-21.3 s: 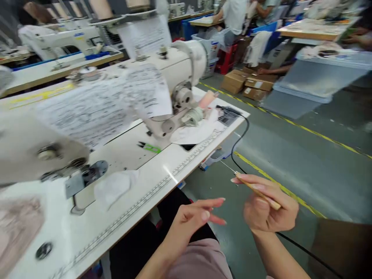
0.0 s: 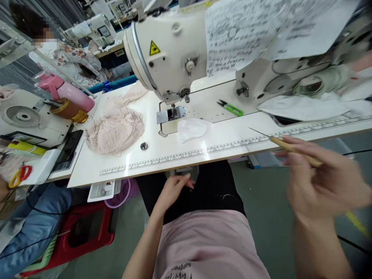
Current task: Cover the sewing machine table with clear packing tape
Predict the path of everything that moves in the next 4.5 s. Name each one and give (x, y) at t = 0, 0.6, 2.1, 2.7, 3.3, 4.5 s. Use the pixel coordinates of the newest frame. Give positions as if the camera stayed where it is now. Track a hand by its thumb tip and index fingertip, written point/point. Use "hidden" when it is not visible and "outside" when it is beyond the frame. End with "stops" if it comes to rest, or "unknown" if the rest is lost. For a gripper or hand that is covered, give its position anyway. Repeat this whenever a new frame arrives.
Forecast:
wooden-handled awl: (286, 146) (244, 138) (80, 219) hidden hidden hidden
small white cloth: (195, 129) (203, 130) (142, 218) (133, 224) (114, 206) (170, 172)
left hand: (190, 174)/(192, 188) (192, 127)/(195, 129) (128, 201)/(133, 209) (118, 214)/(122, 215) (107, 194)/(104, 202) (153, 163)/(160, 165)
right hand: (287, 153)/(289, 144) (251, 150)/(246, 143) (99, 225)/(88, 238) (87, 209)/(84, 207) (145, 163)/(140, 163) (162, 169)/(145, 170)

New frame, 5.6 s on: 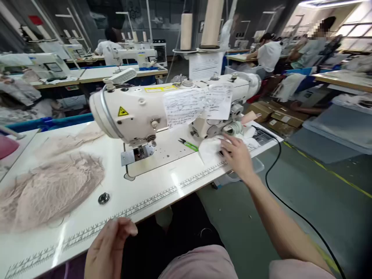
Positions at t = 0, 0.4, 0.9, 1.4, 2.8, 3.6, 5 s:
round metal bobbin case: (104, 198) (104, 198) (109, 224) (117, 261) outside hidden hidden
left hand: (117, 220)/(128, 224) (105, 203)/(100, 194) (116, 230)/(102, 207) (109, 263)/(101, 240) outside/(134, 270) unknown
right hand: (225, 147)/(220, 144) (188, 165)/(180, 163) (157, 186)/(147, 188) (118, 258)/(95, 264) (127, 268)/(132, 275) (160, 187)/(153, 187) unknown

